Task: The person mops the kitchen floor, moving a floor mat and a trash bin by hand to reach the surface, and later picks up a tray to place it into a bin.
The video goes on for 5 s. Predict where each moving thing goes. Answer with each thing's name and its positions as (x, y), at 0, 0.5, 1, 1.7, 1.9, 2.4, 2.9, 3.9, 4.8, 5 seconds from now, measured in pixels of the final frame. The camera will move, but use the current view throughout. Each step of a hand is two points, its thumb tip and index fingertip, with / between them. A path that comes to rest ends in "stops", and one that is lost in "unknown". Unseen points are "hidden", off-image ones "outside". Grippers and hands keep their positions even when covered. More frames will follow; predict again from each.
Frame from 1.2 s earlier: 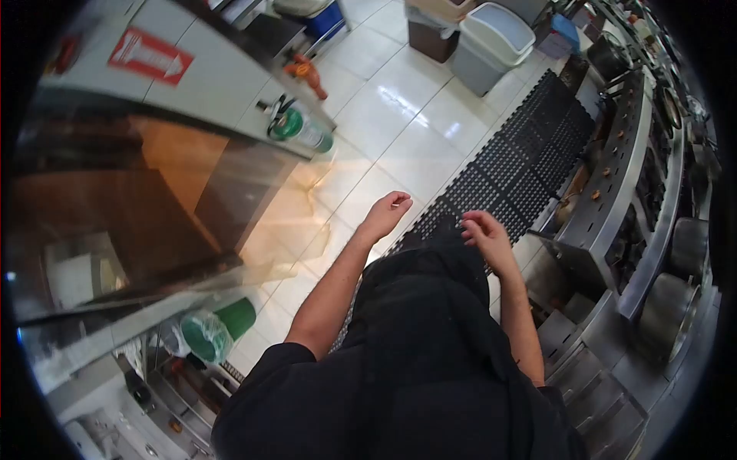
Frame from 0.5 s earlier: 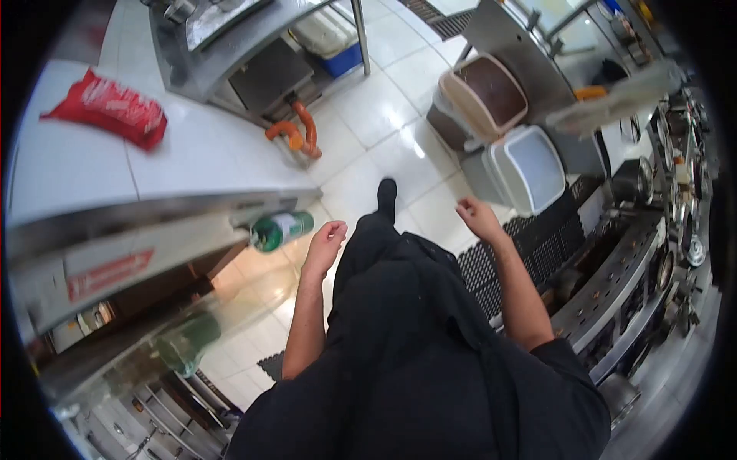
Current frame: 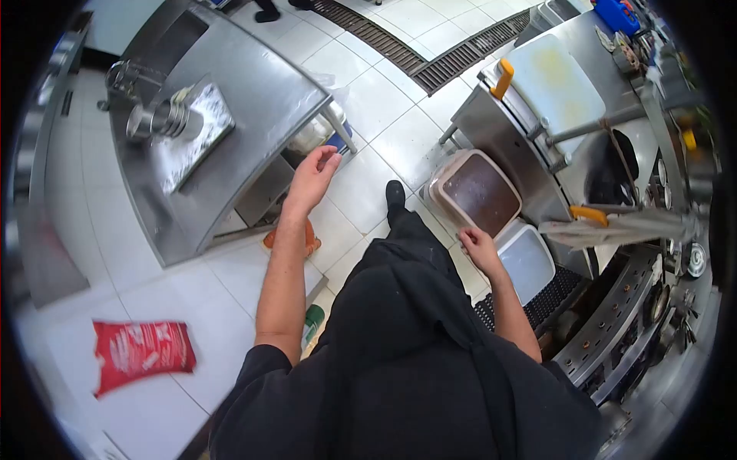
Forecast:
left hand: (338, 156)/(335, 152) (327, 68)/(330, 73) outside outside outside outside outside outside outside outside
right hand: (461, 238)/(460, 237) (404, 16)/(405, 20) (466, 14)/(470, 19) (511, 10)/(511, 13) (505, 13)/(504, 16) outside outside outside outside outside

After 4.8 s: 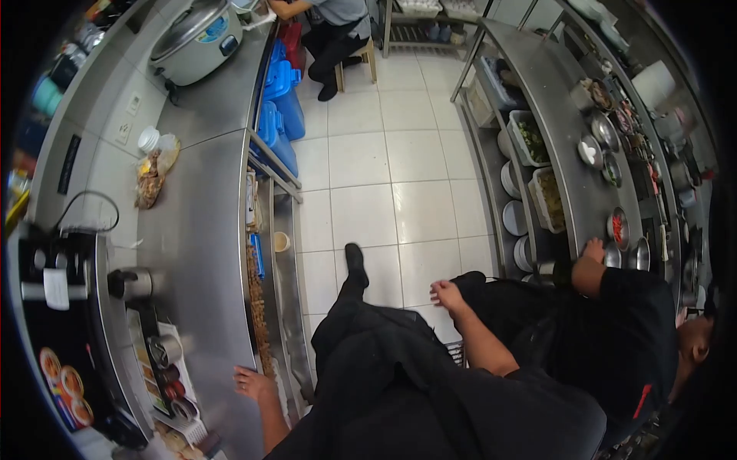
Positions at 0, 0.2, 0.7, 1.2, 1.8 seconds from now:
left hand: (270, 376)/(233, 369) (260, 366)/(232, 362) (325, 156)/(318, 158) (349, 96)/(342, 101) (406, 60)/(402, 63)
right hand: (433, 286)/(431, 289) (429, 264)/(429, 268) (471, 195)/(468, 200) (513, 82)/(534, 84) (486, 91)/(497, 100)

